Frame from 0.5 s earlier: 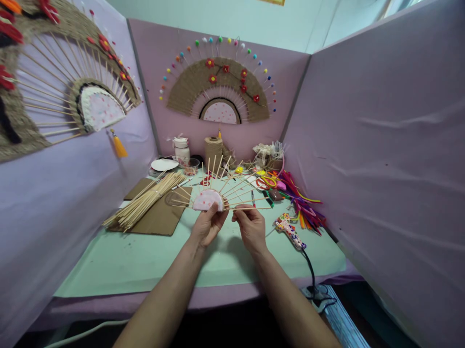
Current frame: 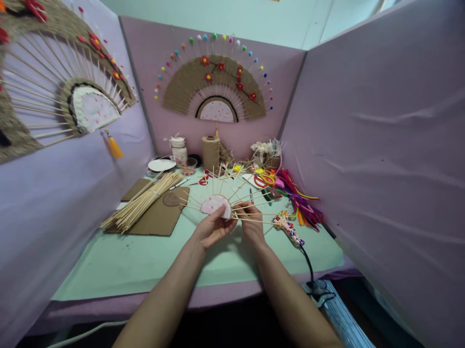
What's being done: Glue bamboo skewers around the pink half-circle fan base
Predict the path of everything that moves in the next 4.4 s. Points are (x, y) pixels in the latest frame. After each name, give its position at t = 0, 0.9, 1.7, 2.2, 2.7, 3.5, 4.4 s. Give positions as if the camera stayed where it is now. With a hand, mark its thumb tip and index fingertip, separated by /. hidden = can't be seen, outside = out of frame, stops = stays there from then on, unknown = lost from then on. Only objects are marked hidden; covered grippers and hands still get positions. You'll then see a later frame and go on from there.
left hand: (226, 205)/(229, 206) (217, 199)/(219, 201) (225, 204)/(226, 205) (227, 206)/(227, 207) (228, 206)/(229, 207) (228, 207)/(226, 207) (225, 203)/(224, 204)
right hand: (234, 205)/(235, 208) (231, 216)/(232, 215) (235, 214)/(233, 216) (236, 213)/(235, 216) (237, 212)/(236, 217) (234, 212)/(240, 208) (238, 209)/(244, 199)

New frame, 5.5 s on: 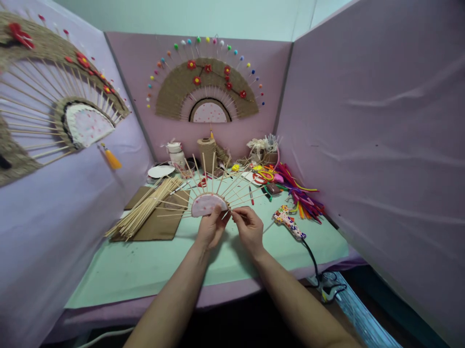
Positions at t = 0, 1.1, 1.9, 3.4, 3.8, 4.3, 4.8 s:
floral-patterned hot glue gun: (288, 221) (284, 217) (249, 233) (249, 230) (249, 231) (261, 224) (279, 220)
left hand: (221, 204)/(221, 204) (213, 200)/(212, 200) (215, 204)/(216, 204) (220, 208)/(219, 204) (219, 207)/(218, 204) (215, 204)/(214, 202) (210, 200)/(212, 201)
right hand: (233, 213)/(231, 214) (283, 220)/(285, 215) (248, 244)/(246, 241) (249, 240)/(247, 241) (249, 241)/(247, 241) (261, 231)/(260, 230) (279, 223)/(283, 214)

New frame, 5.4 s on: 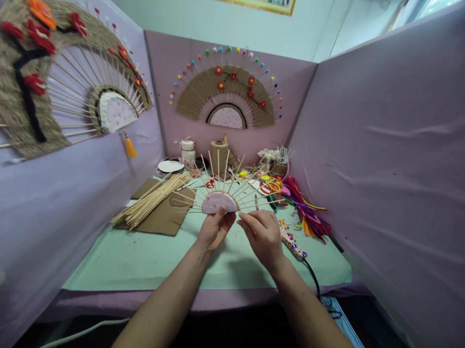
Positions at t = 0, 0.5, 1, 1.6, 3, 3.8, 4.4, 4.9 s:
pink half-circle fan base with bamboo skewers: (219, 202) (225, 204) (224, 204) (224, 203) (226, 205) (232, 209) (223, 204) (225, 205)
left hand: (225, 205)/(225, 204) (235, 208)/(232, 204) (233, 208)/(232, 206) (234, 207)/(232, 204) (233, 208)/(233, 209) (239, 215)/(241, 216) (229, 208)/(232, 207) (233, 208)/(233, 209)
right hand: (242, 220)/(239, 214) (246, 209)/(246, 210) (247, 210)/(247, 213) (250, 211)/(249, 214) (255, 220)/(262, 220) (251, 215)/(251, 215) (253, 215)/(252, 216) (245, 213)/(245, 216)

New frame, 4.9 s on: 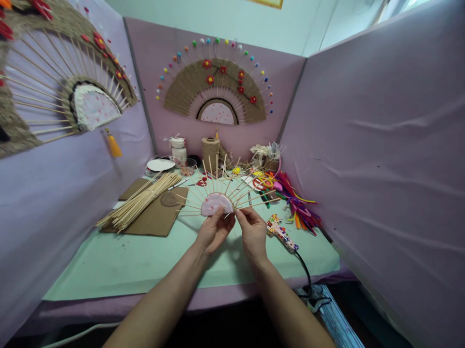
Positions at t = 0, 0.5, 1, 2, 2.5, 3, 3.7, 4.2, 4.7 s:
pink half-circle fan base with bamboo skewers: (217, 203) (214, 203) (214, 203) (214, 202) (213, 201) (223, 206) (225, 208) (218, 203) (218, 203)
left hand: (224, 205)/(225, 207) (220, 203)/(222, 206) (220, 204)/(221, 205) (220, 205)/(219, 205) (220, 204)/(219, 206) (230, 210)/(232, 213) (231, 213)/(233, 213) (226, 207)/(225, 205) (227, 207)/(226, 205)
right hand: (237, 210)/(237, 213) (235, 215)/(236, 208) (234, 221)/(231, 209) (235, 223)/(234, 209) (247, 221)/(249, 212) (242, 216)/(245, 214) (243, 216)/(244, 215) (249, 220)/(244, 210) (242, 213)/(241, 209)

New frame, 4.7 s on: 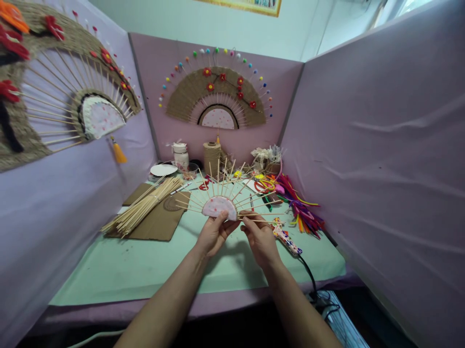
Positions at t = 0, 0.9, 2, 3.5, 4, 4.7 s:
pink half-circle fan base with bamboo skewers: (220, 207) (219, 211) (218, 214) (221, 220) (220, 216) (212, 209)
left hand: (229, 211)/(228, 209) (231, 214)/(229, 210) (230, 215)/(227, 210) (232, 220)/(229, 214) (231, 216)/(230, 212) (222, 209)/(225, 208)
right hand: (244, 217)/(243, 213) (250, 212)/(251, 212) (253, 211)/(256, 209) (247, 208)/(245, 217) (242, 211)/(241, 221) (230, 229)/(226, 217)

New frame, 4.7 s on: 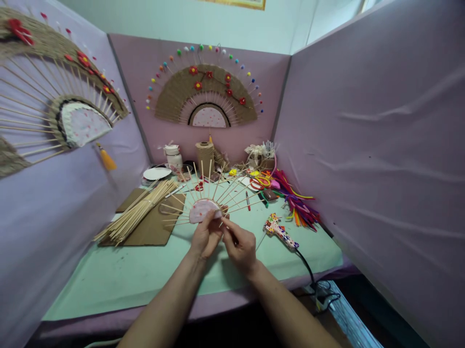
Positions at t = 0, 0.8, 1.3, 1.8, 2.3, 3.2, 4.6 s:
pink half-circle fan base with bamboo skewers: (206, 210) (214, 213) (216, 214) (217, 215) (217, 216) (215, 211) (212, 212)
left hand: (216, 209)/(219, 207) (224, 215)/(224, 216) (224, 215)/(225, 218) (225, 216)/(227, 219) (223, 217)/(228, 220) (222, 216)/(224, 216) (224, 216)/(221, 214)
right hand: (224, 229)/(219, 217) (232, 228)/(229, 224) (231, 231)/(227, 226) (231, 232)/(243, 227) (232, 236)/(248, 227) (232, 232)/(250, 221) (231, 218)/(232, 219)

